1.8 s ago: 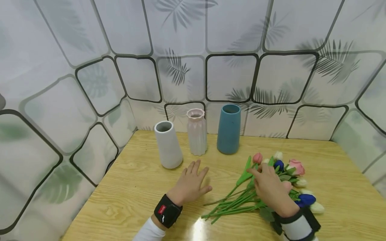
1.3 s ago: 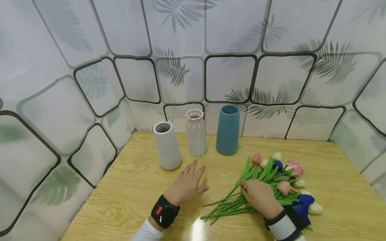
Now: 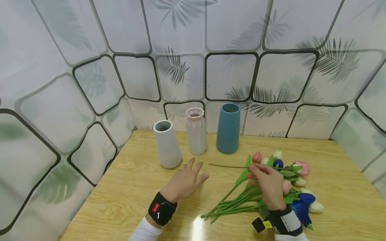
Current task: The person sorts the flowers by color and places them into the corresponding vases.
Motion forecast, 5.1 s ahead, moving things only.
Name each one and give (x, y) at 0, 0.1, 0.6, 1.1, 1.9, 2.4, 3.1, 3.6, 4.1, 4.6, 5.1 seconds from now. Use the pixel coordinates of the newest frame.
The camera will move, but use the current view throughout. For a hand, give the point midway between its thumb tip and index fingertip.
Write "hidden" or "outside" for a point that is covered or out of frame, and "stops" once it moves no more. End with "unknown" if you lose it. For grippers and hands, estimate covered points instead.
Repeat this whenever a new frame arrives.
pink rose: (275, 169) (276, 169) (277, 169) (276, 163) (273, 165) (271, 156) (255, 160) (227, 171) (200, 139) (171, 115) (163, 115)
left hand: (205, 168) (205, 168) (195, 173) (160, 160) (166, 146) stops
right hand: (250, 163) (254, 163) (253, 166) (247, 168) (241, 168) (239, 161) (209, 154) (185, 150) (173, 133) (163, 125) (163, 124)

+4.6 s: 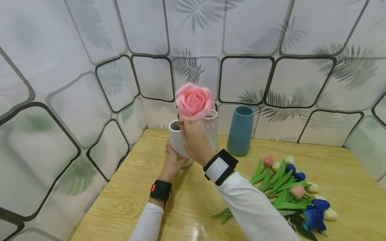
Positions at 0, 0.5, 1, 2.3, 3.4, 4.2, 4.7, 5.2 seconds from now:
pink rose: (188, 115) (179, 115) (183, 118) (179, 120) stops
right hand: (180, 124) (179, 124) (183, 127) (194, 140) (218, 158) (239, 162) (245, 183) (245, 189)

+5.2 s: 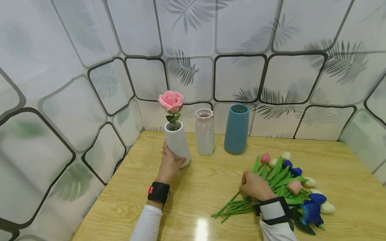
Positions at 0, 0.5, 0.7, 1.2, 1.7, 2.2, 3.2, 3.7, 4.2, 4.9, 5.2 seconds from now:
pink tulip: (255, 171) (252, 173) (252, 173) (250, 171) (241, 168) (236, 167) (240, 162) (248, 157) (250, 159) (221, 184) (213, 175)
right hand: (242, 186) (236, 186) (238, 183) (239, 175) (232, 170) (224, 167) (228, 159) (227, 158) (220, 159) (199, 158) (191, 146)

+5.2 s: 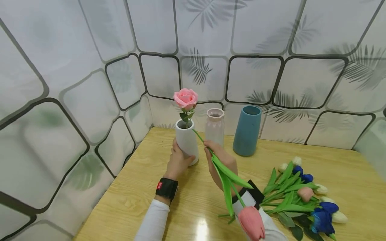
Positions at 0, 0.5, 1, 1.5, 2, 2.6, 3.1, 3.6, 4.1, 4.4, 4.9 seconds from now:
pink tulip: (226, 175) (215, 150) (207, 128) (200, 121) (196, 115) (189, 121) stops
right hand: (203, 145) (198, 130) (193, 125) (190, 125) (190, 125) (199, 129) (205, 149) (222, 172) (238, 174) (242, 178) (250, 187)

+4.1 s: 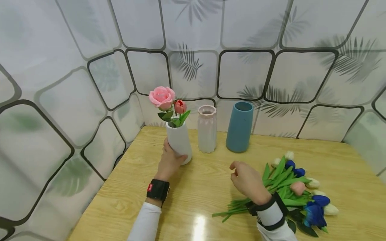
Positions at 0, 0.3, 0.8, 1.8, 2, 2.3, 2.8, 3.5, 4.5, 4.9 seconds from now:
white tulip: (278, 170) (278, 170) (278, 170) (278, 170) (278, 170) (276, 172) (276, 172) (271, 165) (270, 165) (266, 165)
right hand: (231, 172) (235, 175) (243, 185) (239, 198) (238, 196) (239, 201) (240, 194) (231, 166) (237, 168) (241, 168)

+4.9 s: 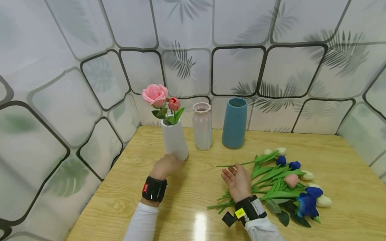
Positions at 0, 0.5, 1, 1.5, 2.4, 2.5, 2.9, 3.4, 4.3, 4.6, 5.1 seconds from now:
white tulip: (261, 159) (259, 159) (264, 160) (266, 154) (255, 160) (251, 153) (233, 122) (219, 107) (211, 104) (202, 109) (202, 109)
left hand: (182, 164) (193, 156) (197, 152) (196, 152) (200, 143) (200, 139) stops
right hand: (237, 164) (231, 164) (231, 158) (232, 154) (225, 137) (224, 129) (215, 112) (208, 108) (207, 107) (208, 118) (215, 140)

